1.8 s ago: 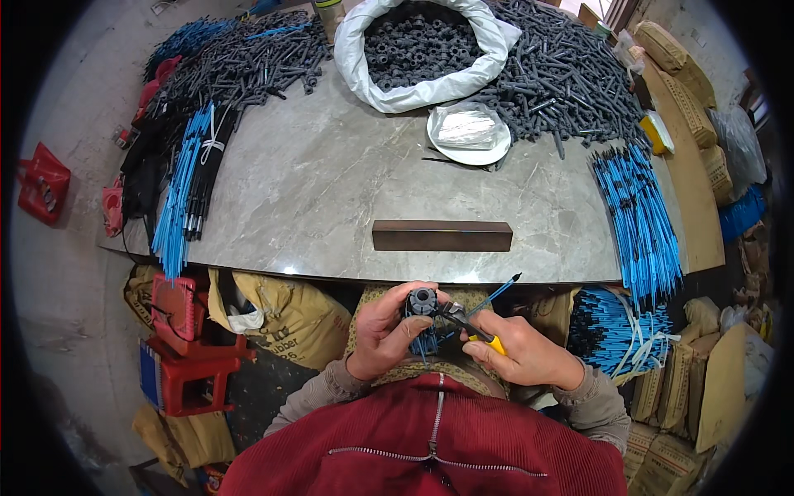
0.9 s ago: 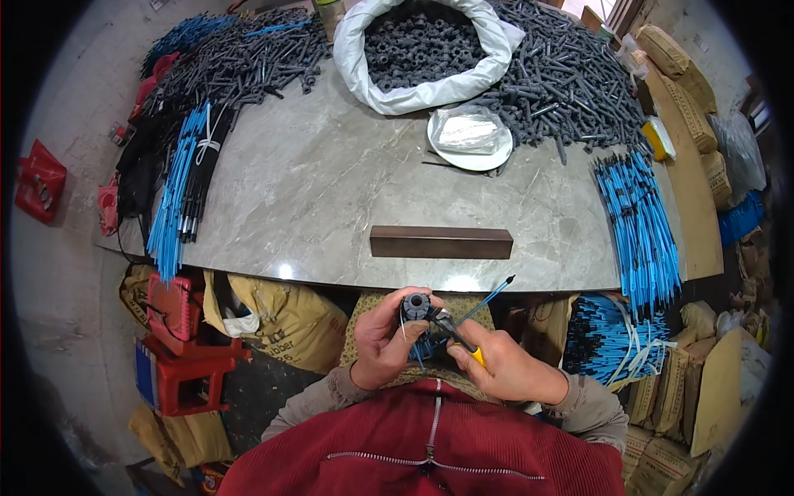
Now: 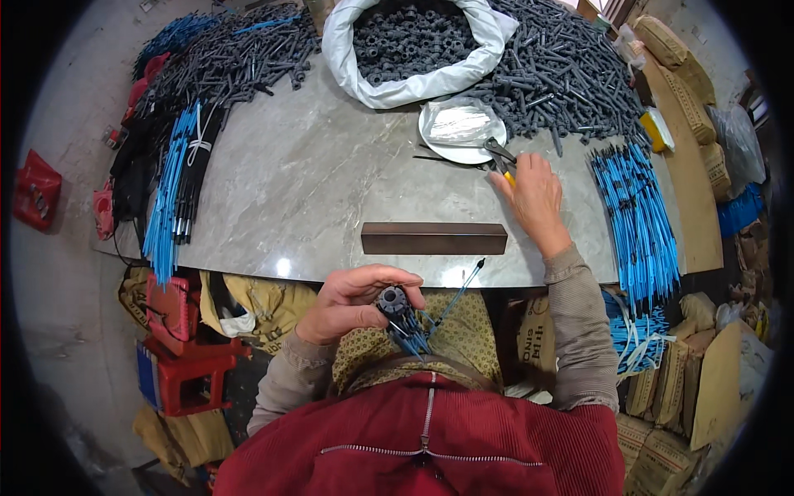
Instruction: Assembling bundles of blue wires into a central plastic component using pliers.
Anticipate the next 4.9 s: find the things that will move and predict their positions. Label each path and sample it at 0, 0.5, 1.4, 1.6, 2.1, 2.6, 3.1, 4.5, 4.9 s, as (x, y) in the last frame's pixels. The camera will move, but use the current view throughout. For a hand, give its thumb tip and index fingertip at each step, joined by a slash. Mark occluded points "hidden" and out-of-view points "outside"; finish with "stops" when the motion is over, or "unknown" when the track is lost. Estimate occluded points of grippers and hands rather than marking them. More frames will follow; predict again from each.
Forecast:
gray plastic hub with blue rib bundle: (398, 310) (414, 306) (409, 306) (401, 303) (402, 304) (403, 303) (403, 317) (479, 322) (491, 329)
yellow-handled pliers: (504, 167) (514, 181) stops
left hand: (389, 323)/(416, 274) (421, 322)/(431, 270) (423, 315)/(410, 272) (412, 311)/(400, 267) (416, 307)/(403, 269) (417, 307)/(403, 267) (388, 313)/(402, 270) (460, 324)/(462, 284) (474, 331)/(484, 308)
right hand: (497, 168)/(519, 163) (449, 331)/(454, 320) (439, 320)/(446, 311) (441, 320)/(447, 311) (437, 322)/(444, 311) (435, 323)/(441, 312) (423, 330)/(430, 311) (465, 349)/(502, 295) (471, 352)/(502, 301)

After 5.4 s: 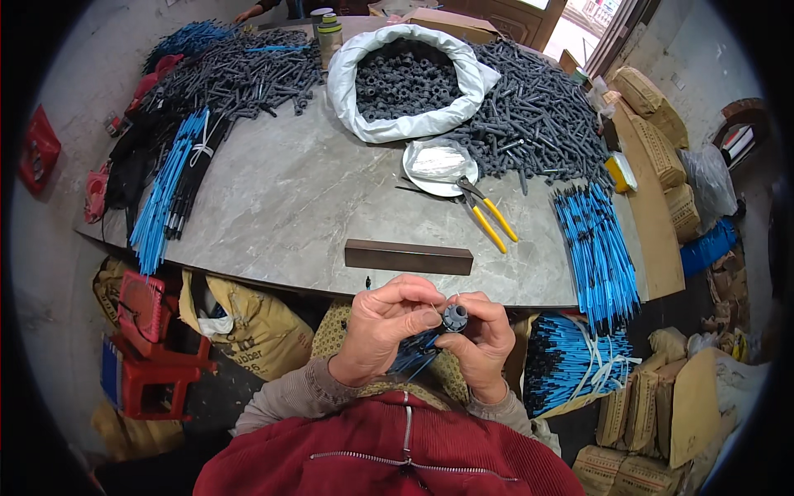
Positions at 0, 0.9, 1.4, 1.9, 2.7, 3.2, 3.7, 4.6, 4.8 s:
gray plastic hub with blue rib bundle: (450, 322) (426, 315) (429, 314) (437, 313) (447, 324) (445, 332) (442, 324) stops
left hand: (435, 322)/(440, 306) (412, 309)/(409, 305) (411, 303)/(413, 301) (424, 314)/(422, 304) (439, 316)/(437, 311) (438, 317)/(437, 315) (444, 307)/(441, 303) (432, 322)/(434, 296) (428, 320)/(436, 300)
right hand: (430, 345)/(457, 306) (427, 334)/(447, 318) (418, 337)/(439, 322) (427, 334)/(446, 327) (437, 344)/(466, 313) (437, 351)/(461, 318) (441, 341)/(458, 308) (440, 332)/(452, 308) (441, 331)/(453, 310)

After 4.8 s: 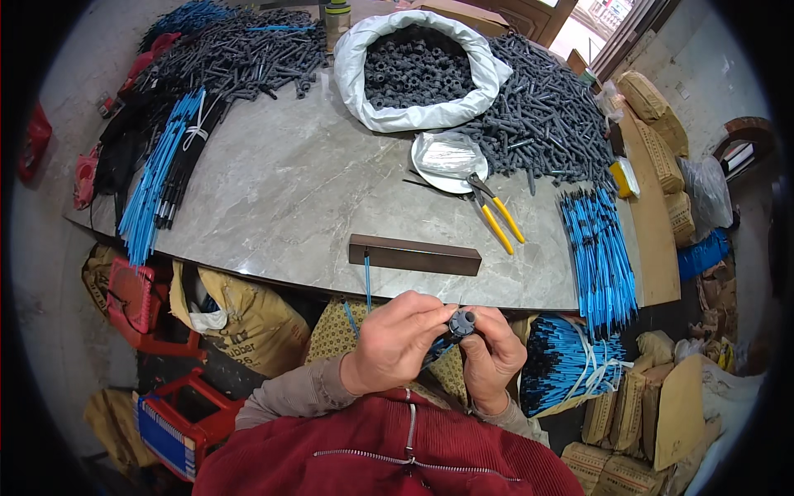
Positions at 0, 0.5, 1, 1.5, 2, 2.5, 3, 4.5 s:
gray plastic hub with blue rib bundle: (458, 326) (448, 323) (417, 323) (394, 324) (377, 322) (367, 319) (371, 312) (361, 320)
left hand: (441, 327)/(452, 307) (433, 335)/(444, 308) (403, 335)/(413, 311) (383, 339)/(390, 314) (370, 336)/(370, 307) (372, 332)/(367, 302) stops
right hand: (453, 338)/(466, 316) (445, 336)/(457, 312) (416, 342)/(425, 310) (394, 346)/(402, 310) (391, 338)/(398, 331) (380, 336)/(387, 329) (384, 328)/(391, 320) (382, 335)/(390, 320)

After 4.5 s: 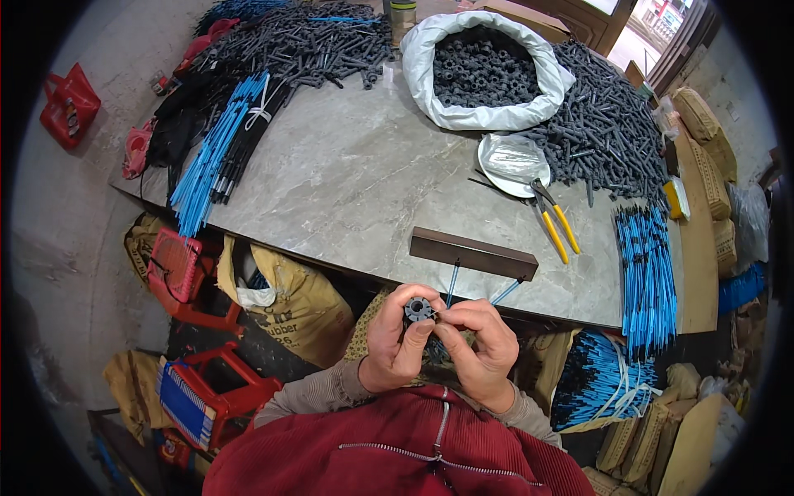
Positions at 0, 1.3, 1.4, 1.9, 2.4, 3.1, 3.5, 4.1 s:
gray plastic hub with blue rib bundle: (418, 311) (420, 310) (426, 309) (432, 316) (431, 326) stops
yellow-handled pliers: (552, 218) (552, 218) (547, 204) (581, 236) (497, 314) (491, 320) (492, 327) (489, 330)
left hand: (432, 322)/(431, 295) (435, 320)/(434, 294) (440, 319)/(439, 292) (444, 331)/(445, 296) (446, 341)/(446, 304) stops
right hand: (437, 329)/(448, 315) (517, 247)/(522, 232) (545, 222)/(557, 206) (563, 252)/(557, 243) (510, 314)/(511, 278) (508, 316)/(517, 289) (502, 329)/(516, 311) (514, 346)/(503, 312)

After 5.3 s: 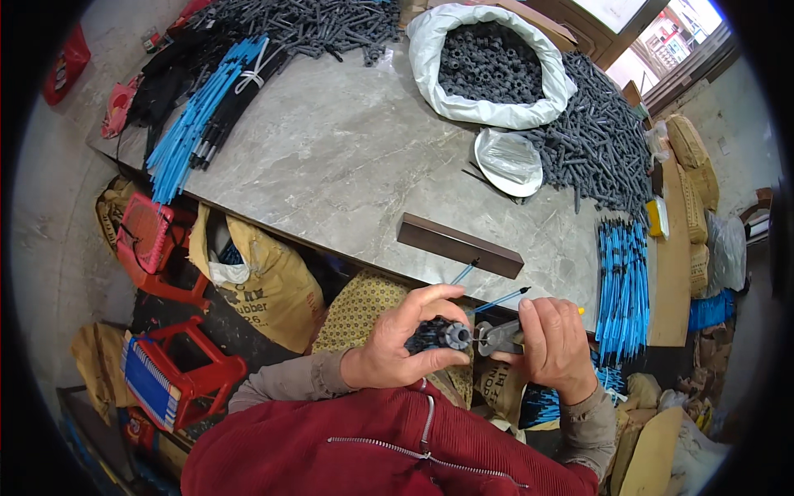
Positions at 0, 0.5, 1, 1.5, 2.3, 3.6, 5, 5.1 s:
gray plastic hub with blue rib bundle: (447, 335) (485, 373) (475, 337) (445, 319) (442, 310) (449, 328) (451, 321) (451, 321)
yellow-handled pliers: (512, 336) (529, 354) (522, 334) (503, 326) (516, 324) (492, 359) (501, 354) (500, 354)
left hand: (456, 342)/(460, 294) (474, 364)/(491, 355) (466, 349)/(478, 328) (460, 331)/(455, 298) (451, 324)/(450, 290) (451, 349)/(462, 315) (452, 342)/(459, 311) (452, 342)/(459, 312)
right hand: (511, 334)/(523, 301) (514, 346)/(536, 320) (518, 333)/(532, 303) (509, 328)/(523, 300) (519, 337)/(527, 311) (482, 400)/(487, 383) (496, 380)/(482, 338) (495, 380)/(481, 340)

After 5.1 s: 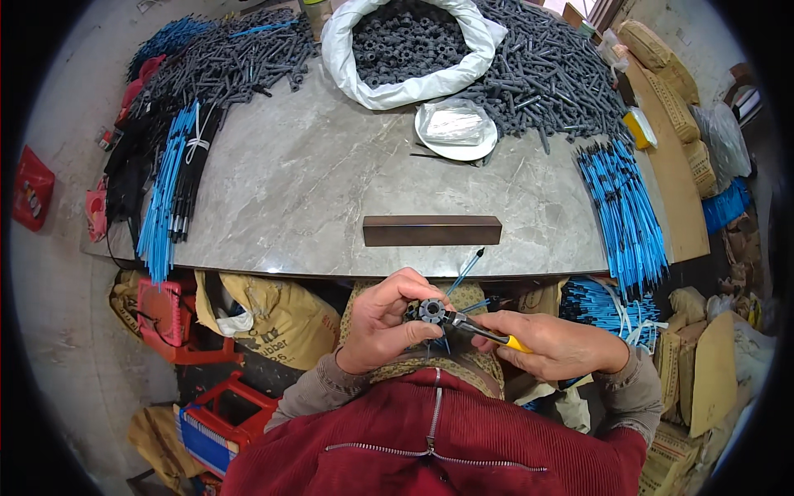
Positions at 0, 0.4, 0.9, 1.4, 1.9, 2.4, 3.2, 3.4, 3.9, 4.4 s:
gray plastic hub with blue rib bundle: (431, 311) (433, 313) (426, 301) (428, 303) (402, 291) (403, 291) (402, 284) (403, 278) (406, 273) (433, 268)
yellow-handled pliers: (486, 332) (488, 333) (478, 325) (490, 322) (466, 314) (462, 313) (455, 310) (452, 301) (499, 159) (494, 171)
left hand: (438, 331)/(436, 299) (442, 334)/(442, 302) (435, 321)/(433, 286) (437, 322)/(433, 289) (412, 306)/(407, 278) (409, 307)/(406, 276) (412, 299)/(407, 271) (407, 286)/(402, 267) (388, 265)/(401, 248) (415, 282)/(425, 259)
right hand: (497, 357)/(471, 321) (490, 360)/(491, 339) (471, 346)/(482, 333) (490, 348)/(501, 329) (458, 338)/(469, 322) (453, 336)/(461, 319) (445, 326)/(457, 316) (441, 319)/(452, 311) (487, 174)/(507, 170) (441, 265)/(439, 241)

